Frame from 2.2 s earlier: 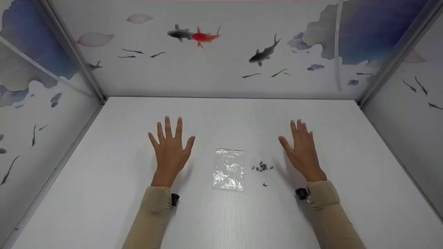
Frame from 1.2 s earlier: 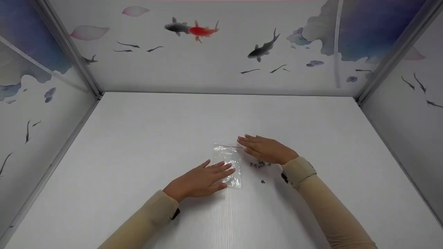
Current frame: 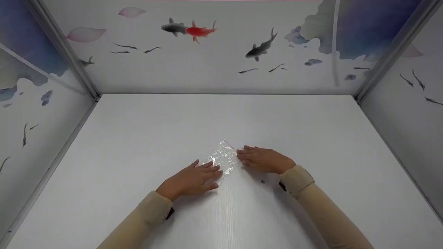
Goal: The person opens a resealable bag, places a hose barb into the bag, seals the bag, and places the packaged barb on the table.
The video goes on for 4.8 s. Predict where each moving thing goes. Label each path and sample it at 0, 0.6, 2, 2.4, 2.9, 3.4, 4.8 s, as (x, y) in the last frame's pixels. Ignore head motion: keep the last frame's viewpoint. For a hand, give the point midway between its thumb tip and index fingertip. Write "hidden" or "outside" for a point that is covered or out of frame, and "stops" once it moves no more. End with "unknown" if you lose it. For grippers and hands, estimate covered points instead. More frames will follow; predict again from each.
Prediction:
clear resealable plastic bag: (222, 161) (215, 156) (214, 156) stops
left hand: (223, 179) (217, 168) (235, 158) stops
right hand: (243, 159) (242, 168) (243, 154) (241, 156) (239, 156) (237, 154) (232, 153)

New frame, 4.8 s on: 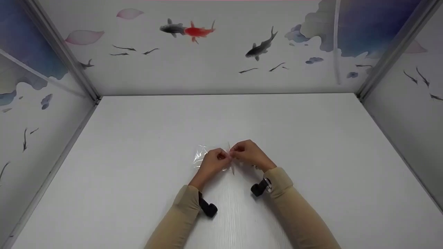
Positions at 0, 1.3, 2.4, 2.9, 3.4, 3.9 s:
clear resealable plastic bag: (213, 156) (214, 157) (226, 155) (227, 154) (228, 156) (226, 158)
left hand: (233, 160) (231, 156) (227, 153) (225, 151) (222, 152) (220, 156)
right hand: (233, 155) (236, 152) (239, 150) (241, 150) (243, 150) (243, 153)

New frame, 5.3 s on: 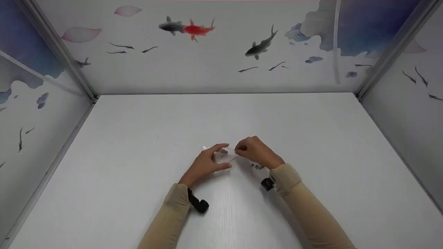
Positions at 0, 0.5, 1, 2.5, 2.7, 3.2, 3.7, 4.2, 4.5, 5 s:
small metal hose barb: hidden hidden (261, 160) (261, 161) (261, 161) (260, 161) (256, 157) (250, 154) (245, 152) (237, 152)
right hand: (238, 153) (243, 153) (257, 156) (262, 162) (262, 162) (261, 161) (259, 159) (253, 156) (248, 154) (241, 153)

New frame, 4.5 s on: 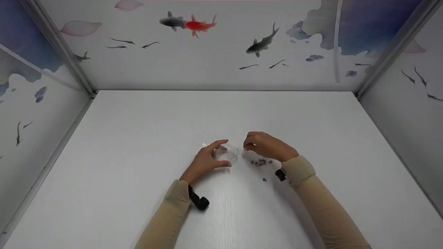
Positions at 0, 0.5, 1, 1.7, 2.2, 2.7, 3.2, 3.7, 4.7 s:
small metal hose barb: (245, 149) (237, 148) (233, 149) (227, 152) stops
right hand: (248, 151) (241, 150) (237, 151) (236, 151) (242, 153) (249, 158) (253, 163) stops

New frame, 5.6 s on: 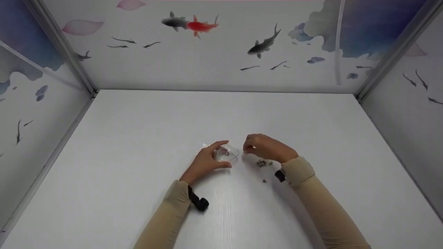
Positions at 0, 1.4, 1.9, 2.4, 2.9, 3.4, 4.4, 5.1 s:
small metal hose barb: (244, 152) (228, 155) (227, 154) (227, 155) (226, 154) (226, 154) hidden hidden
right hand: (248, 154) (237, 152) (242, 153) (252, 157) (263, 161) (271, 164) (273, 165) (270, 161)

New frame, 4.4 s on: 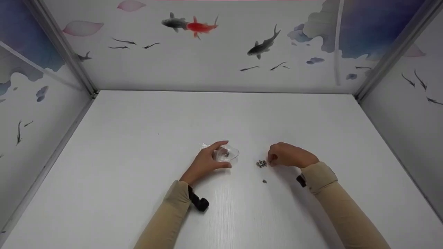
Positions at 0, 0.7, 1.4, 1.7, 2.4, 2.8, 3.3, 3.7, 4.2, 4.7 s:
small metal hose barb: (270, 164) (267, 159) (251, 152) (244, 150) (235, 150) (232, 150) (229, 155) stops
right hand: (273, 166) (270, 161) (254, 154) (248, 152) (237, 152) (236, 152) (237, 153) (245, 153) (256, 159) (260, 163)

